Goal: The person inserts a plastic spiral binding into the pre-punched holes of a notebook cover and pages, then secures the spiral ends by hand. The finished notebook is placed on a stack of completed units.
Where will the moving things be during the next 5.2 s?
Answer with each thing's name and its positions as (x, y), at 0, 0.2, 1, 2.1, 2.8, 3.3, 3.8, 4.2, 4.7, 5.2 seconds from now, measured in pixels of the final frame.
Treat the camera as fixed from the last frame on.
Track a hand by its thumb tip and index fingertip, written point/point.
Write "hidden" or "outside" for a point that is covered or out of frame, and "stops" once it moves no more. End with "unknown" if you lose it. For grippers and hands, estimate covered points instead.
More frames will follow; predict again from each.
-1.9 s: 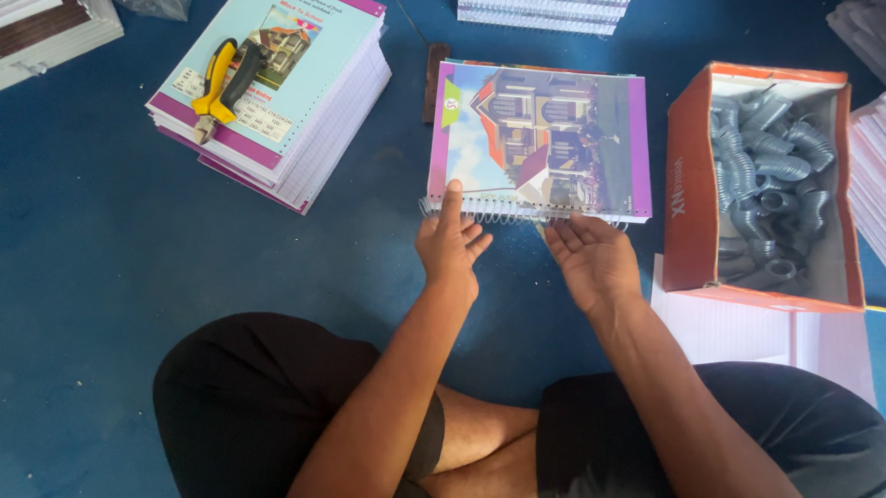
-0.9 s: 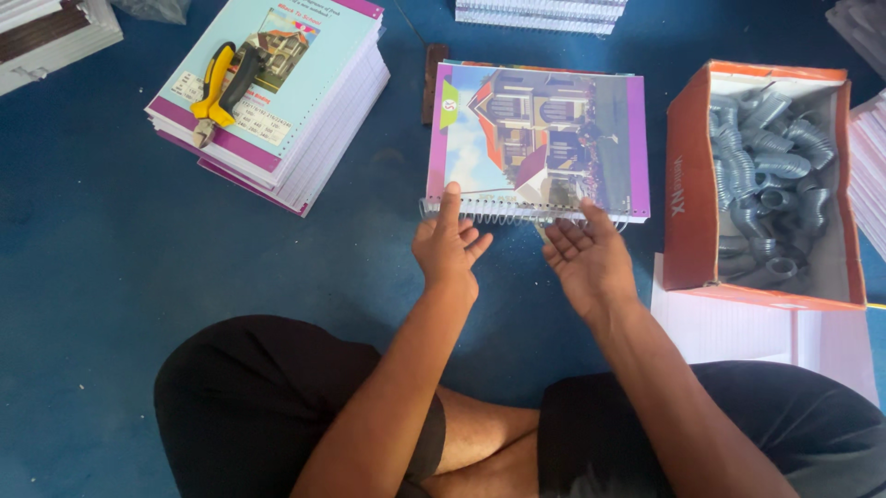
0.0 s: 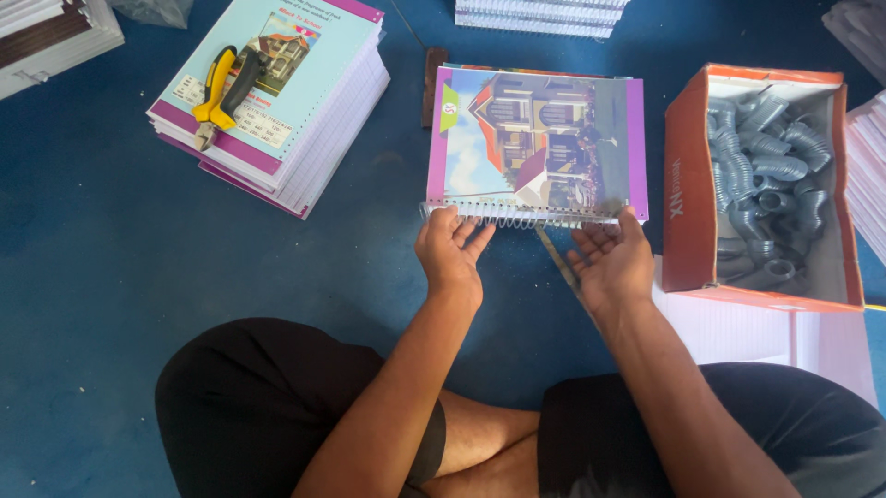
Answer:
left hand: (450, 208)/(459, 202) (453, 207)/(455, 201) (486, 196)/(484, 211) (455, 189)/(452, 207) (458, 193)/(467, 203) (455, 194)/(467, 210) (471, 200)/(474, 209) (458, 195)/(462, 199) (455, 201)/(464, 202) (454, 205)/(460, 202)
right hand: (632, 207)/(596, 215) (632, 201)/(592, 223) (602, 208)/(580, 216) (579, 209)/(571, 204) (586, 198)/(571, 213) (605, 220)/(585, 221) (642, 211)/(607, 212) (628, 215)/(593, 223) (640, 212)/(610, 212) (640, 206)/(610, 214)

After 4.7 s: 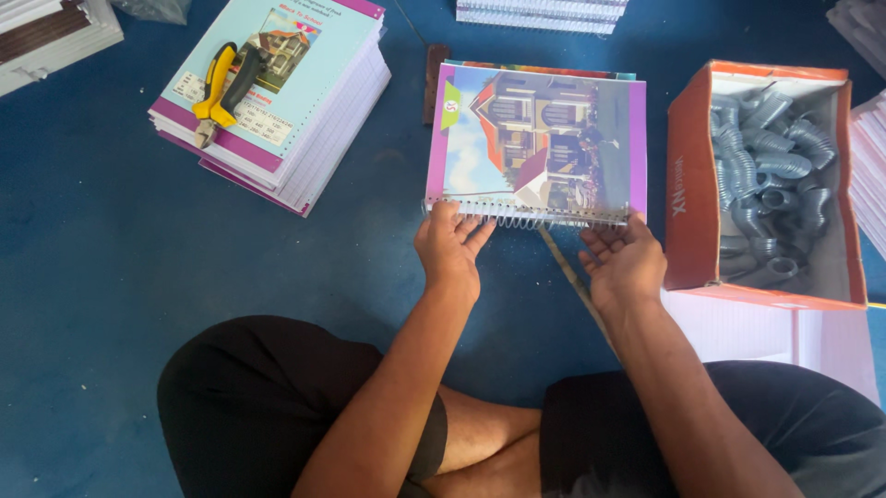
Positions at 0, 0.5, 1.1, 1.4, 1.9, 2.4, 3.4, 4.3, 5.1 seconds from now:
left hand: (453, 201)/(462, 201) (452, 205)/(458, 201) (451, 194)/(460, 197) (457, 203)/(461, 204) (482, 201)/(480, 199) (469, 202)/(471, 201) (475, 195)/(484, 197) (505, 205)/(499, 201) (475, 193)/(474, 204)
right hand: (638, 210)/(609, 210) (638, 205)/(608, 213) (637, 211)/(605, 211) (639, 211)/(604, 210) (635, 210)/(604, 212) (638, 209)/(607, 214) (568, 203)/(555, 216) (625, 203)/(601, 212) (608, 213)/(595, 214)

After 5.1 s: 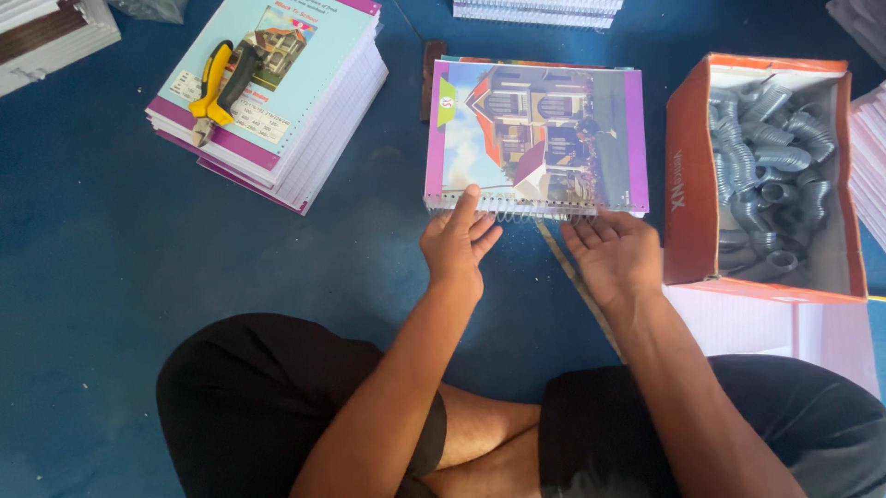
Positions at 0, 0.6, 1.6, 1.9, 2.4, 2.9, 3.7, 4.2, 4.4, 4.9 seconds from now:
left hand: (473, 191)/(472, 202) (449, 183)/(455, 207) (447, 189)/(462, 200) (437, 194)/(459, 198) (440, 187)/(466, 205) (443, 189)/(468, 200) (454, 188)/(464, 206) (454, 187)/(467, 202) (470, 194)/(478, 193) (431, 181)/(450, 190)
right hand: (607, 210)/(595, 211) (591, 205)/(581, 206) (591, 201)/(576, 202) (588, 194)/(573, 213) (595, 194)/(580, 211) (640, 195)/(606, 207) (649, 199)/(617, 208) (619, 201)/(599, 203) (618, 200)/(600, 218) (622, 193)/(611, 197)

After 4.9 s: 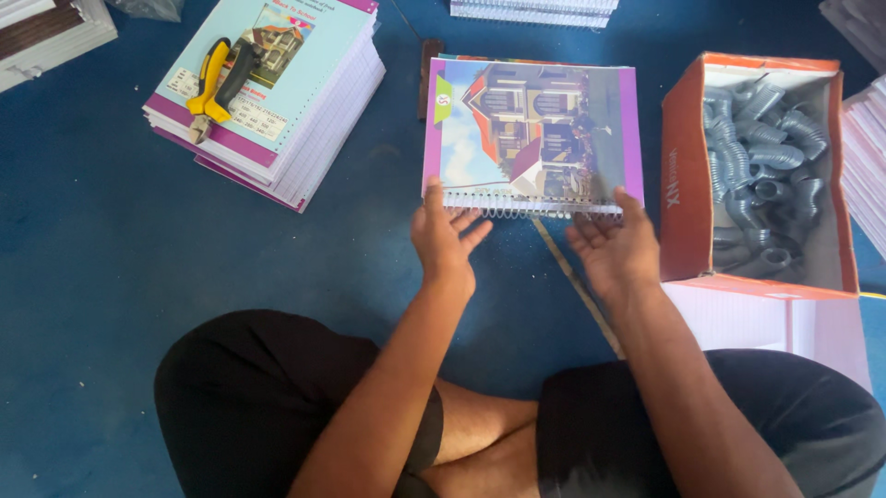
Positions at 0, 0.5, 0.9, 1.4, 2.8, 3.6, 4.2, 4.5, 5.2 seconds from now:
purple-edged notebook with house cover: (532, 136) (539, 127) (547, 115) (569, 189) (553, 197) (546, 212) (535, 207) stops
clear plastic spiral coil: (532, 208) (545, 190) (550, 162) (581, 143) (560, 156) (555, 171) (552, 166) stops
left hand: (433, 180)/(451, 190) (433, 165)/(441, 156) (459, 166)/(437, 114) (450, 162)/(423, 130) (461, 189)/(445, 161) (448, 203)/(421, 147) (666, 217)/(695, 181) (677, 197)/(676, 170) (677, 195)/(661, 164)
right hand: (622, 194)/(611, 198) (649, 198)/(658, 152) (669, 171)/(682, 151) (724, 176)/(749, 152) (629, 196)/(660, 174) (621, 209)/(645, 179) (622, 205)/(646, 174) (620, 204)/(644, 179) (702, 185)/(690, 176)

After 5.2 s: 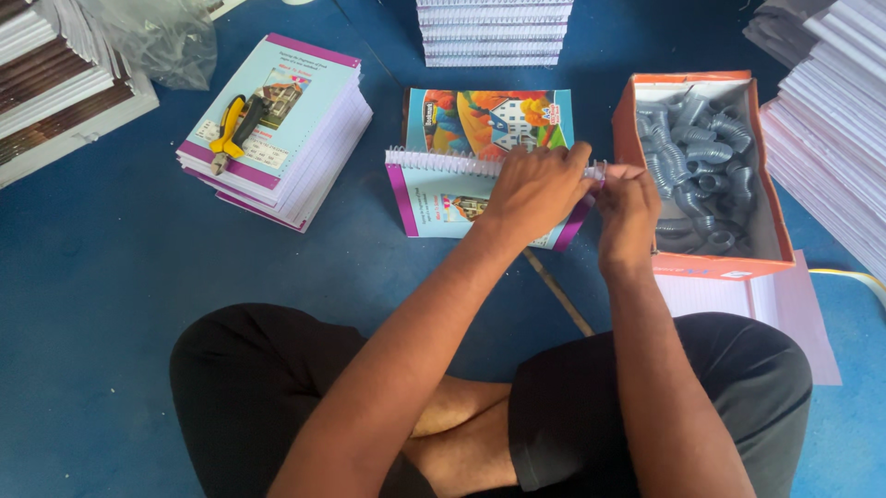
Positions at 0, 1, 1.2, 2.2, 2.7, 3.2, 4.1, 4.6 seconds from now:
left hand: (592, 182)/(576, 159) (587, 175)/(592, 156) (585, 175)/(590, 157) (590, 176)/(588, 163) (587, 177)/(594, 168) (582, 176)/(595, 166) (588, 172)/(588, 152) (504, 168)/(518, 150)
right hand: (615, 175)/(607, 169) (605, 174)/(597, 175) (601, 173)/(595, 180) (610, 168)/(601, 169) (612, 166)/(602, 165) (612, 162)/(596, 161) (602, 159)/(605, 156) (577, 193)/(576, 174)

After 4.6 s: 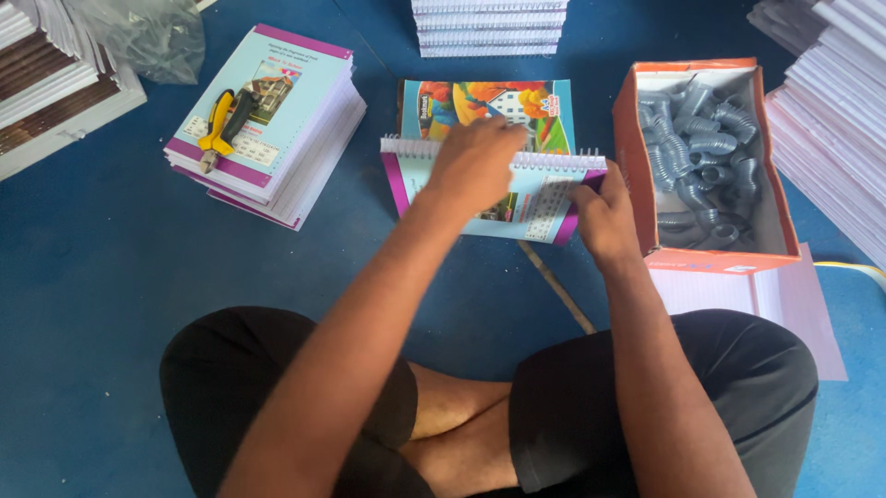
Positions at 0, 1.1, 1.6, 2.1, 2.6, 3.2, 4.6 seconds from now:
purple-edged notebook with house cover: (490, 191) (532, 158) (519, 169) (524, 209) (500, 239) (483, 207) (489, 192)
clear plastic spiral coil: (494, 156) (525, 99) (496, 155) (529, 190) (496, 212) (485, 176) (491, 160)
left hand: (501, 163)/(516, 145) (530, 133)/(514, 108) (547, 127)/(502, 40) (498, 166)/(534, 152) (472, 225)/(475, 198) (474, 185)/(487, 163) (415, 187)/(401, 164)
right hand: (576, 188)/(576, 168) (604, 157)/(588, 150) (569, 164)/(536, 161) (534, 205)/(513, 223) (527, 227)/(523, 214) (563, 199)/(560, 176) (572, 191)/(569, 168)

